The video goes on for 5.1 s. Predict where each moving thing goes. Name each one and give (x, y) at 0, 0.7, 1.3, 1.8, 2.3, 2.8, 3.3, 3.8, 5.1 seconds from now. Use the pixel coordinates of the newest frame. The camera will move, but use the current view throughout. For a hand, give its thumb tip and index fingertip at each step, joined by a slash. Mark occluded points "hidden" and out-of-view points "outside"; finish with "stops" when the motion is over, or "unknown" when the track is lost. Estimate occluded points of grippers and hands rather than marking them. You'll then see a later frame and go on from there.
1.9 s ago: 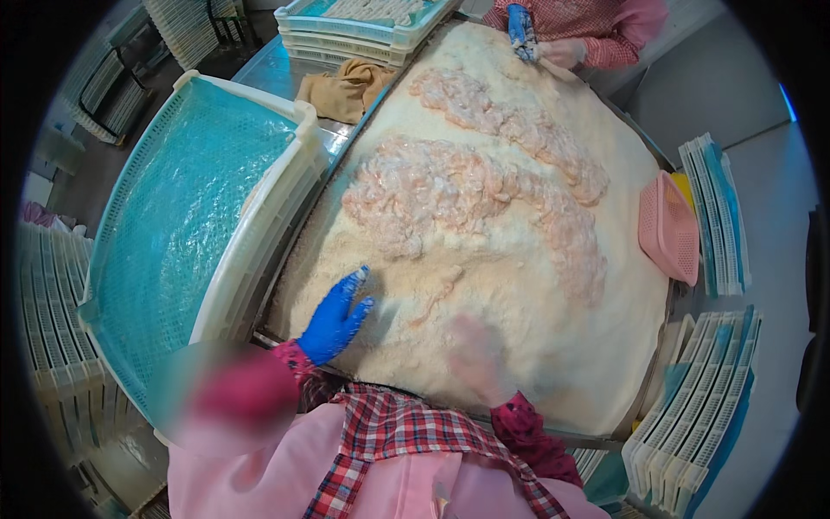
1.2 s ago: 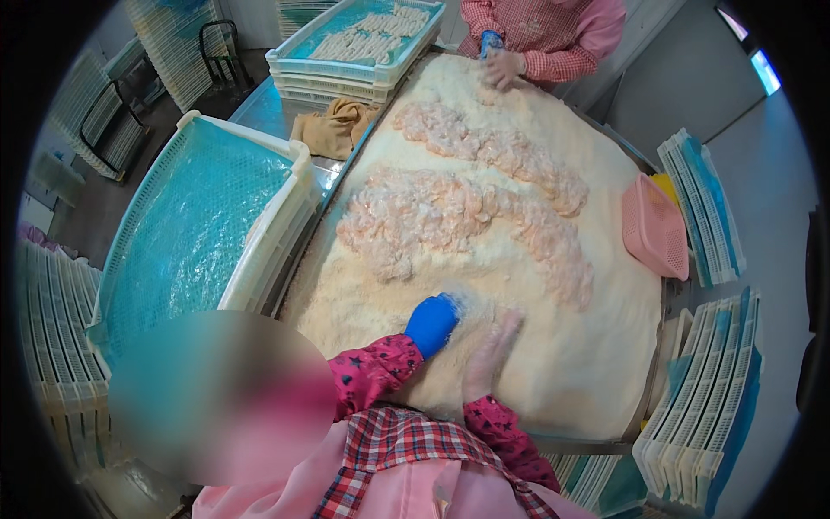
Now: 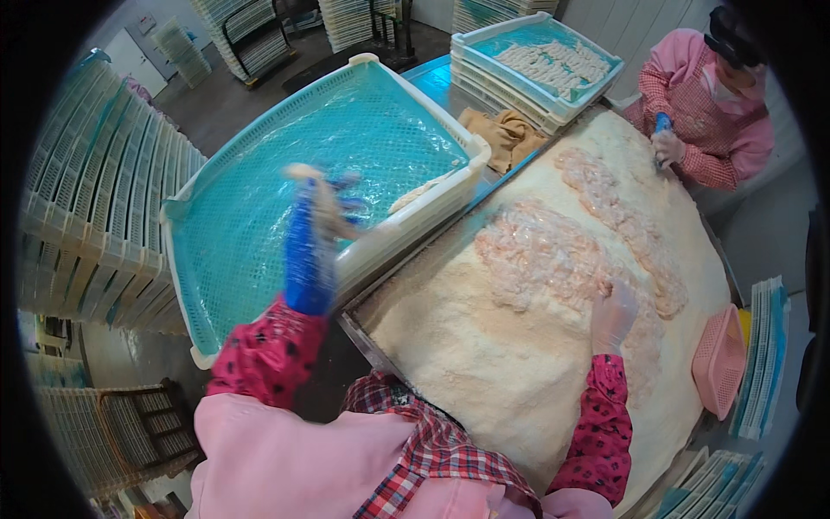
flour-coated meat strip: (324, 197) (319, 281) stops
flour-coated meat strip: hidden (524, 364) (507, 359) (505, 383) (476, 311) (379, 212) stops
flour-coated meat strip: hidden hidden hidden hidden hidden hidden (508, 350) (495, 338) (469, 351)
left hand: (317, 199)/(334, 182) (473, 391)/(510, 355) (474, 353)/(482, 343) (517, 395)/(532, 362) (469, 281)/(496, 283) (380, 187)/(384, 180) (482, 389)/(508, 351) (499, 347)/(505, 335) (456, 316)/(491, 327)
right hand: (600, 298)/(609, 289) (526, 393)/(552, 366) (534, 382)/(543, 372) (508, 379)/(528, 345) (592, 275)/(605, 263) (610, 278)/(615, 269) (507, 384)/(521, 355) (551, 380)/(566, 363) (604, 292)/(610, 279)

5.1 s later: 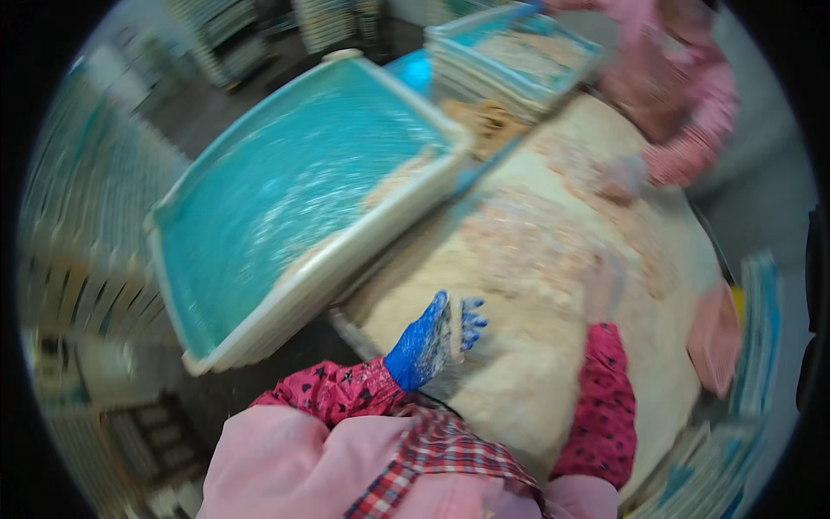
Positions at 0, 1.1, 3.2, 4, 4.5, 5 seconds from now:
flour-coated meat strip: (455, 327) (394, 160) stops
flour-coated meat strip: hidden (526, 321) (530, 341) (518, 332) (481, 335) (478, 322)
left hand: (436, 290)/(473, 300) (506, 329)/(508, 301) (493, 345)/(512, 323) (500, 336)/(502, 326) (475, 307)/(493, 312) (480, 305)/(495, 300)
right hand: (593, 263)/(599, 250) (503, 342)/(535, 327) (543, 352)/(554, 342) (542, 346)/(565, 329) (482, 368)/(511, 315) (536, 362)/(558, 338)

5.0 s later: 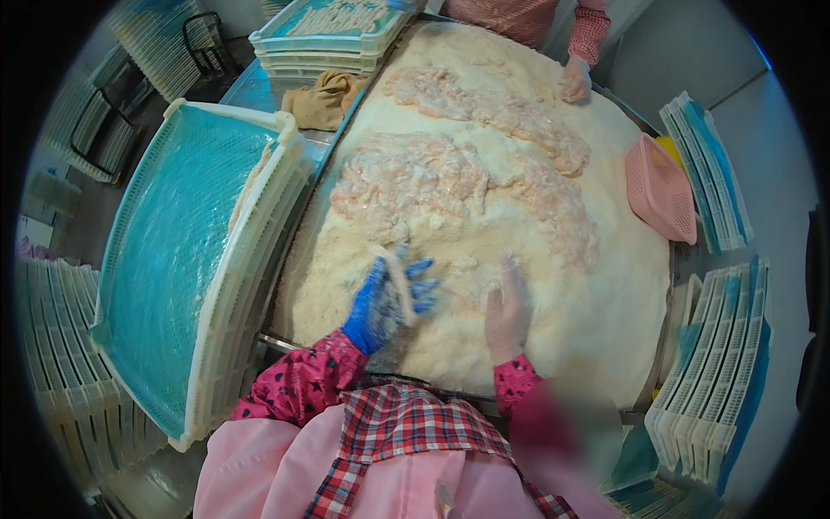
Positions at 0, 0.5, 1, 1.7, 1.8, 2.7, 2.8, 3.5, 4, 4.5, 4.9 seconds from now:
flour-coated meat strip: (399, 283) (287, 256) (195, 312) (200, 302) stops
flour-coated meat strip: hidden hidden (436, 315) (436, 315) (436, 315) (375, 263) (401, 289) (341, 312) (243, 180) (234, 193) (234, 193)
flour-coated meat strip: hidden hidden hidden hidden hidden hidden hidden hidden hidden (435, 317) (450, 295)
left hand: (393, 266)/(410, 255) (261, 250)/(300, 225) (183, 268)/(200, 257) (305, 310)/(305, 274) (388, 322)/(392, 290) (376, 265)/(391, 253) (403, 290)/(402, 268) (327, 285)/(351, 277) (218, 167)/(229, 170) (370, 262)/(374, 223) (428, 303)/(440, 288)
right hand: (471, 293)/(483, 261) (462, 319)/(457, 301) (486, 281)/(482, 259) (513, 280)/(516, 262) (509, 288)/(508, 270) (464, 295)/(480, 266) (492, 288)/(502, 270) (453, 311)/(448, 292) (414, 292)/(402, 279) (471, 289)/(469, 273) (472, 310)/(465, 297)

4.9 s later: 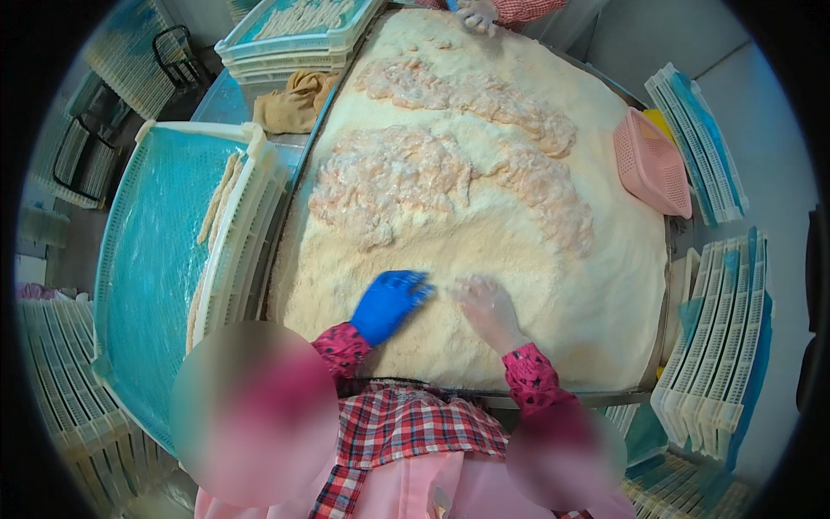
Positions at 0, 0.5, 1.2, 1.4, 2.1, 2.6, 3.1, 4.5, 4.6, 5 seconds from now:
flour-coated meat strip: (444, 289) (412, 282) (404, 260) (428, 297) (424, 295) (346, 292) (389, 271) (424, 308) (412, 307) (376, 305)
left hand: (422, 300)/(433, 283) (408, 298)/(414, 271) (409, 274)/(421, 248) (408, 287)/(418, 256) (404, 282)/(415, 250) (332, 262)/(357, 257) (380, 267)/(398, 247) (431, 373)/(435, 273) (432, 367)/(436, 264) (351, 276)/(380, 256)
right hand: (468, 302)/(459, 290) (494, 278)/(491, 264) (418, 303)/(408, 277) (423, 294)/(416, 255) (432, 279)/(435, 236) (437, 306)/(425, 296) (391, 357)/(383, 306) (436, 357)/(448, 268) (435, 358)/(450, 269) (405, 236)/(424, 187)

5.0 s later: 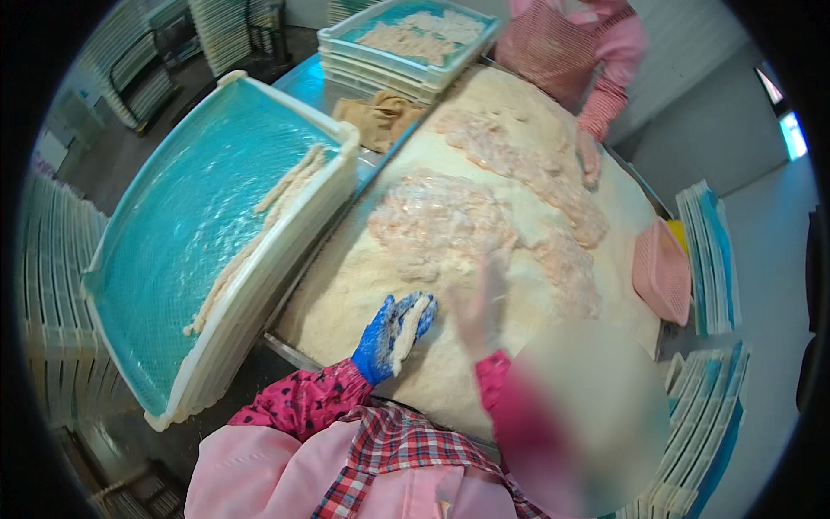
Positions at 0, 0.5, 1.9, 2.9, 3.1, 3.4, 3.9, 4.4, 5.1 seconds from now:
flour-coated meat strip: (407, 332) (166, 363) hidden hidden hidden hidden hidden (174, 367) (174, 367)
flour-coated meat strip: hidden hidden (457, 328) (402, 294) (269, 133) (294, 173) (267, 194) stops
flour-coated meat strip: hidden hidden hidden hidden hidden hidden (457, 336) (461, 357) (192, 222)
left hand: (395, 299)/(424, 291) (147, 320)/(173, 310) (419, 336)/(425, 322) (378, 262)/(403, 256) (289, 145)/(300, 138) (296, 141)/(303, 147) (340, 264)/(349, 229) (469, 333)/(477, 328) (202, 217)/(221, 203)
right hand: (456, 282)/(486, 247) (530, 231)/(531, 224) (499, 334)/(505, 326) (487, 348)/(503, 326) (492, 347)/(501, 323) (472, 344)/(475, 325) (539, 364)/(545, 352) (488, 345)/(502, 315) (531, 255)/(533, 241)

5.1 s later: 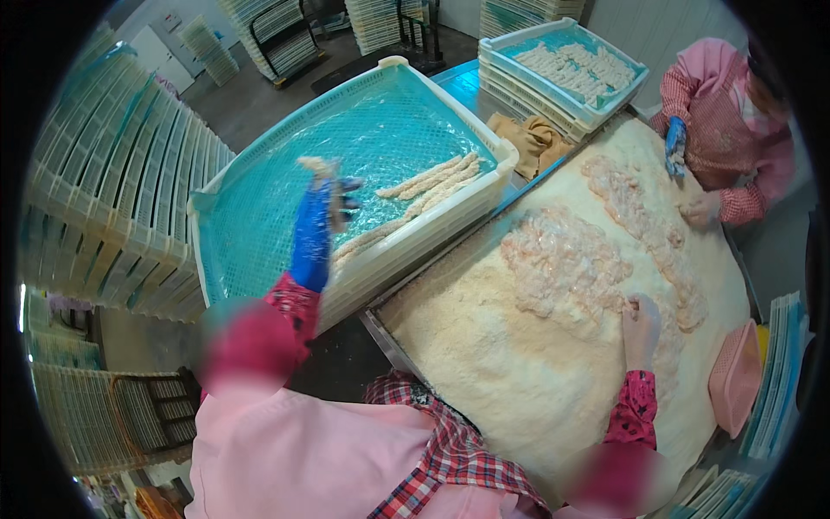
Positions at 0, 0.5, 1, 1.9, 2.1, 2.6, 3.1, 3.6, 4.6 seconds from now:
flour-coated meat strip: (327, 188) (347, 229) (347, 237) stops
flour-coated meat strip: hidden hidden (556, 370) (524, 315) (527, 358) (548, 362) hidden hidden (549, 341)
left hand: (342, 187)/(361, 180) (355, 250)/(358, 223) (539, 383)/(562, 367) (513, 346)/(530, 322) (512, 366)/(532, 350) (538, 365)/(547, 359) (537, 367)/(542, 352) (519, 379)/(556, 356) (543, 354)/(561, 350)
right hand: (630, 312)/(635, 300) (599, 347)/(604, 342) (612, 332)/(623, 321) (569, 384)/(582, 368) (583, 375)/(593, 364) (617, 355)/(626, 346) (614, 358)/(624, 348) (578, 380)/(582, 369) (571, 348)/(598, 318)

